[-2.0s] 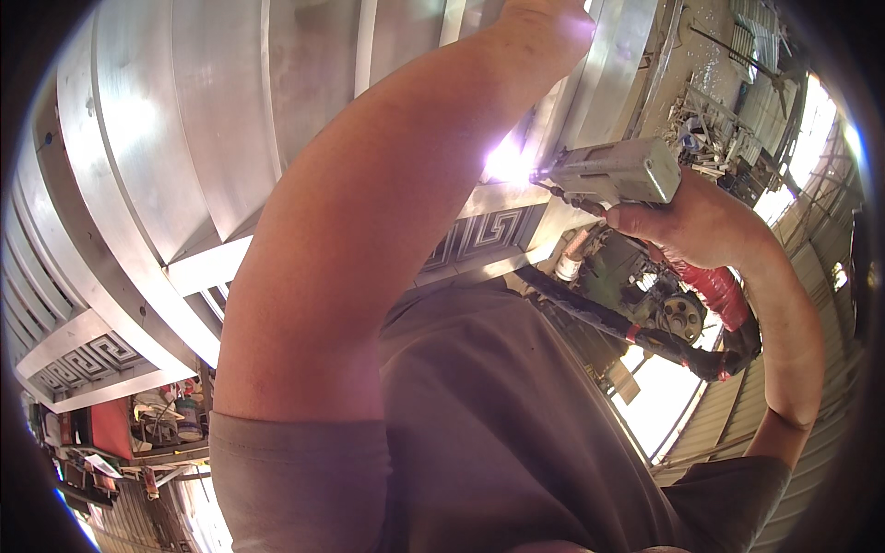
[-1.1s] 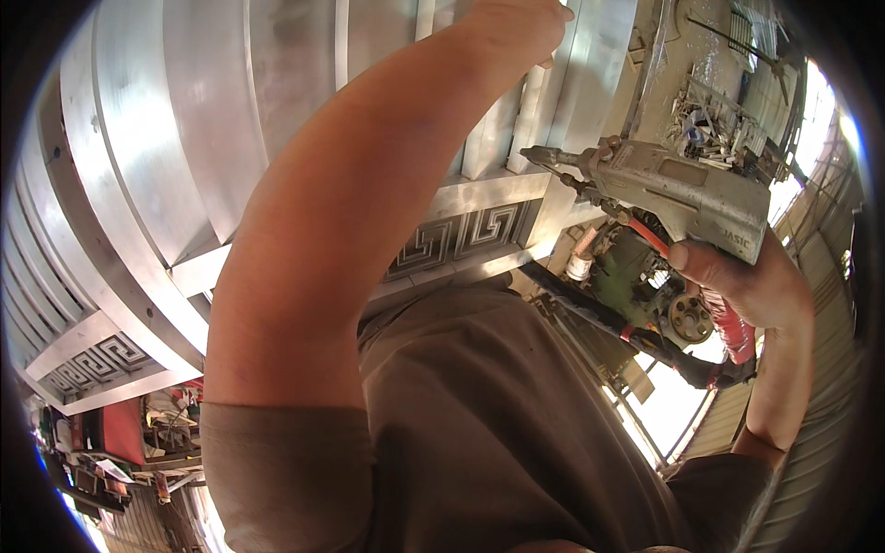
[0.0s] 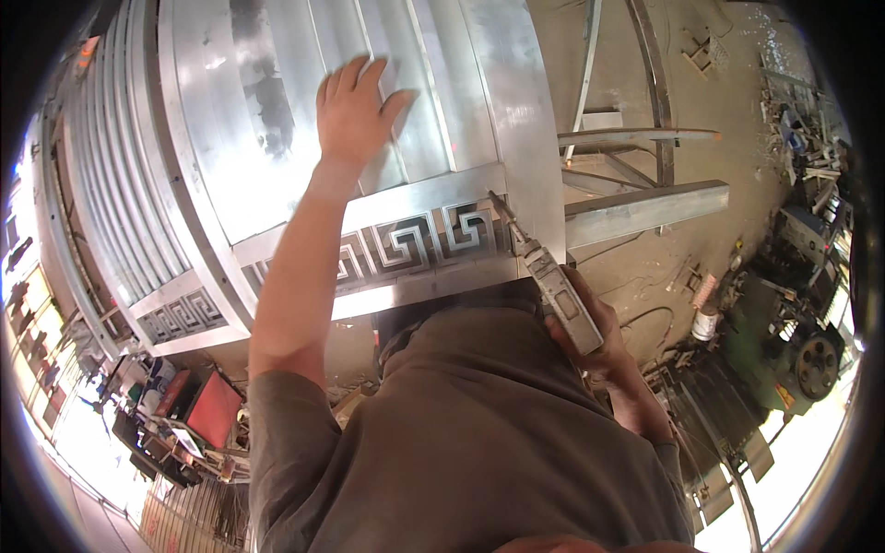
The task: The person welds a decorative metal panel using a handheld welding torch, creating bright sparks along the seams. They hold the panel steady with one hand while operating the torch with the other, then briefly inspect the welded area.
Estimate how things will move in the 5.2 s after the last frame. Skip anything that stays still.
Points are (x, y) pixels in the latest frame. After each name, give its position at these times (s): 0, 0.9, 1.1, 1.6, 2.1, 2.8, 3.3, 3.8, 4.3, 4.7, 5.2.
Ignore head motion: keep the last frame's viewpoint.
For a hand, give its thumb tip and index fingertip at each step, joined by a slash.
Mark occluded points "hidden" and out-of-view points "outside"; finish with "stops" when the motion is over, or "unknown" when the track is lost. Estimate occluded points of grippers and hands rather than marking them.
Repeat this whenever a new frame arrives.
handheld welding torch with red-taped handle and black hose: (559, 293) (608, 284) (615, 290) (532, 374) (489, 377) (650, 138) (622, 121) stops
left hand: (403, 93)/(385, 60) (463, 278)/(451, 262) (466, 277)/(453, 260) (461, 304)/(447, 279) (422, 342)/(413, 322) (481, 63)/(465, 25) (500, 65)/(484, 33) (509, 123)/(530, 96) (514, 84)/(523, 69) (494, 51)/(494, 28) (486, 63)/(480, 48)
right hand: (550, 324)/(564, 268) (587, 309)/(598, 251) (592, 321)/(600, 267) (516, 402)/(527, 332) (475, 395)/(487, 350) (647, 147)/(629, 151) (624, 128)/(608, 142) (623, 135)/(610, 145) (619, 148)/(610, 145) (568, 154)/(583, 125) (537, 105)/(543, 89)

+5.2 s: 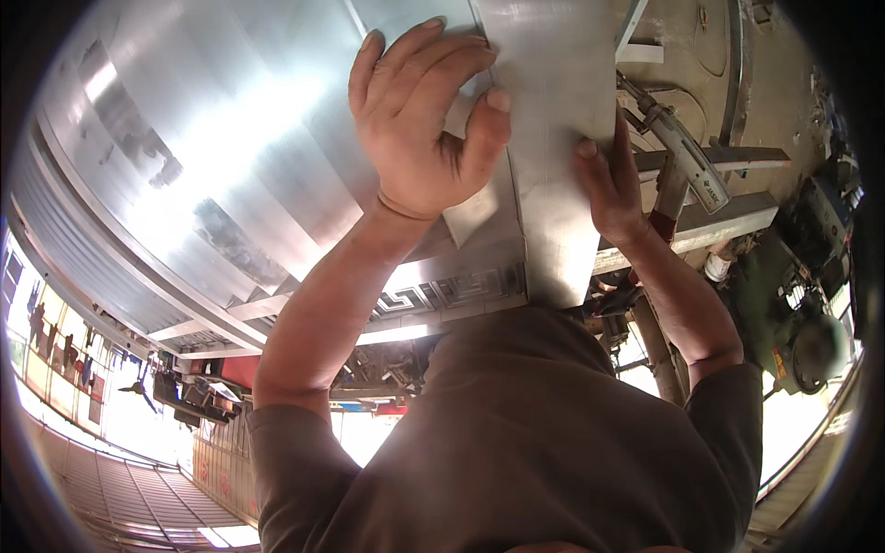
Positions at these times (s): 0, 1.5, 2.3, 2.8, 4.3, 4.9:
handheld welding torch with red-taped handle and black hose: (680, 152) (684, 102) (452, 503) (335, 434) (281, 412) (288, 405)
left hand: (498, 94)/(489, 59) (388, 306)/(365, 295) (367, 384)/(360, 370) (238, 353)/(231, 344) (198, 280)/(195, 270) (192, 281)/(189, 277)
right hand: (578, 140)/(588, 87) (661, 141)/(671, 124) (434, 488)/(439, 484) (327, 430)/(313, 422) (269, 405)/(267, 391) (274, 402)/(273, 388)

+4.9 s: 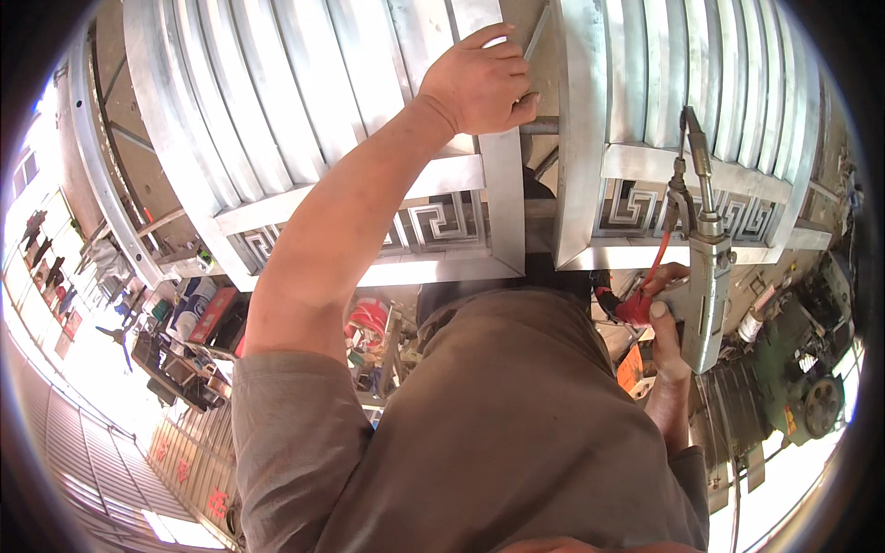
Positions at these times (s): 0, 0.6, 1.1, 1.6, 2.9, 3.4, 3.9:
handheld welding torch with red-taped handle and black hose: (705, 288) (748, 298) (657, 174) (642, 140) (559, 98) stops
left hand: (531, 93)/(506, 91) (528, 94)/(506, 92) (538, 98)/(504, 100) (534, 67)/(506, 58) (537, 62)/(503, 71) (536, 64)/(512, 64) (537, 65)/(510, 64)
right hand: (656, 301)/(668, 273) (722, 344)/(726, 279) (676, 243)/(647, 163) (659, 186)/(641, 148) (561, 135)/(567, 131) (563, 139)/(566, 133) (559, 143)/(567, 136)

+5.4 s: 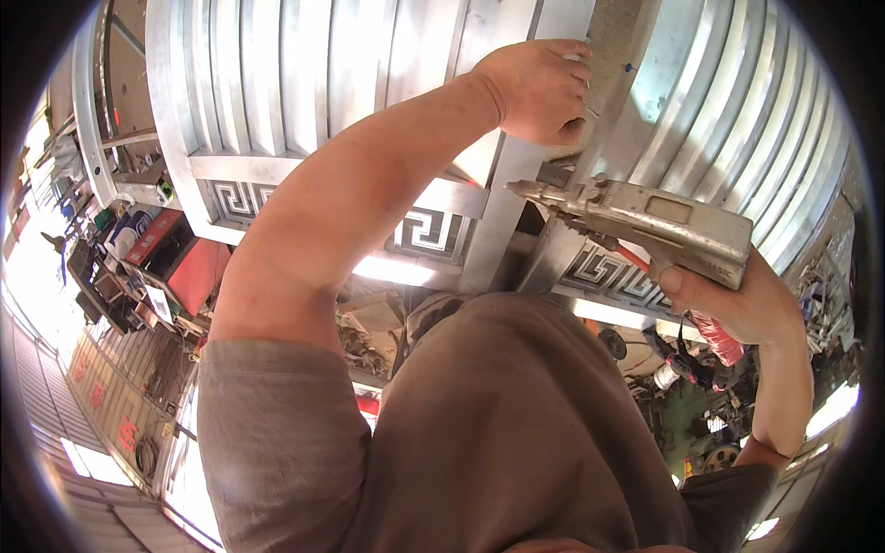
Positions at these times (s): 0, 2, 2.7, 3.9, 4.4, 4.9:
handheld welding torch with red-taped handle and black hose: (661, 228) (648, 218) (643, 254) outside (438, 545) (517, 380)
left hand: (575, 122)/(548, 109) (450, 104)/(458, 21) (462, 96)/(459, 24) (403, 370)/(414, 354) (265, 391)/(263, 378) (266, 451)/(267, 430)
right hand: (661, 279)/(656, 232) (651, 307)/(654, 253) (638, 312)/(638, 251) unknown

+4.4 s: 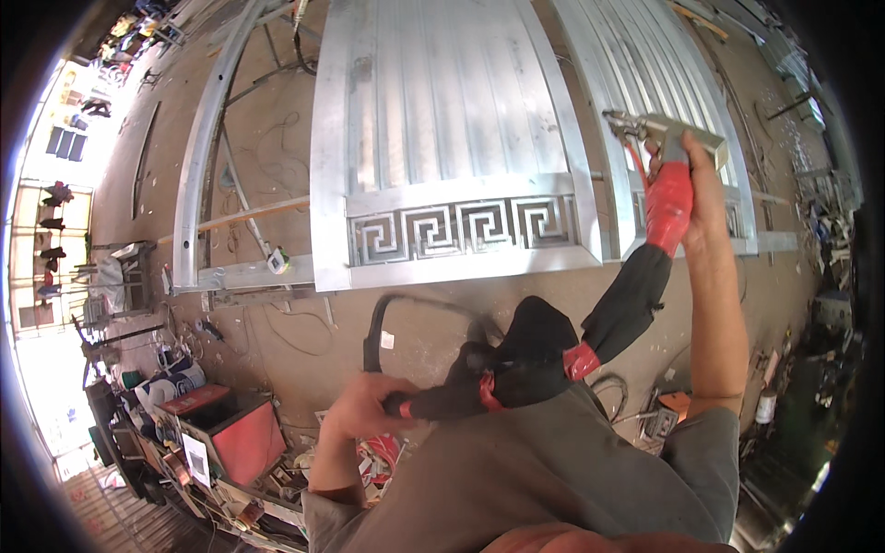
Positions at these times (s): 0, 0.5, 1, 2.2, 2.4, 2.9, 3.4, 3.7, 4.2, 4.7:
handheld welding torch with red-taped handle and black hose: (675, 142) (619, 111) (611, 128) (587, 120) (586, 119) (582, 119) (582, 118) (580, 117) (578, 113) (579, 109)
left hand: (413, 423)/(415, 398) (462, 413)/(467, 367) (515, 157)/(524, 142) (537, 156)/(533, 150) (537, 156)/(533, 150) (537, 156)/(535, 150) (537, 157)/(536, 151) (536, 159)/(537, 150) (536, 159)/(538, 150) (536, 149)/(532, 145)
right hand: (681, 131)/(658, 133) (624, 118)/(609, 133) (614, 117)/(605, 139) (589, 111)/(588, 131) (587, 112)/(586, 133) (583, 111)/(583, 131) (581, 113)/(582, 130) (579, 113)/(579, 129) (576, 109)/(575, 126) (578, 102)/(579, 123)

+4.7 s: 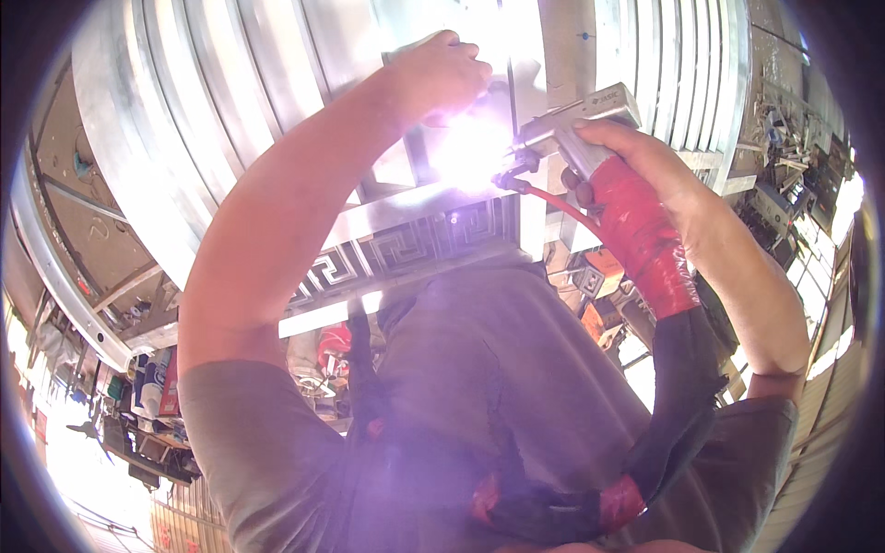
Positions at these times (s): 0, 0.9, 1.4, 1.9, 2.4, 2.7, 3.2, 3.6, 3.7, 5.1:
handheld welding torch with red-taped handle and black hose: (578, 127) (579, 133) (574, 134) (587, 136) (629, 183) (651, 219) (640, 237) (603, 161) (601, 157) (577, 134)
left hand: (467, 113)/(458, 97) (457, 99)/(442, 94) (454, 103)/(444, 96) (456, 101)/(449, 92) (360, 395)/(372, 390) (307, 512)/(320, 496) (303, 524)/(309, 505) (446, 130)/(449, 113) (446, 132)/(447, 115) (450, 123)/(454, 117)
right hand: (583, 123)/(566, 146) (586, 129)/(571, 147) (581, 130)/(564, 147) (594, 132)/(577, 150) (648, 169)/(606, 174) (646, 173)/(600, 170) (636, 192)/(600, 192) (619, 158)/(589, 167) (618, 153)/(589, 163) (586, 130)/(570, 144)

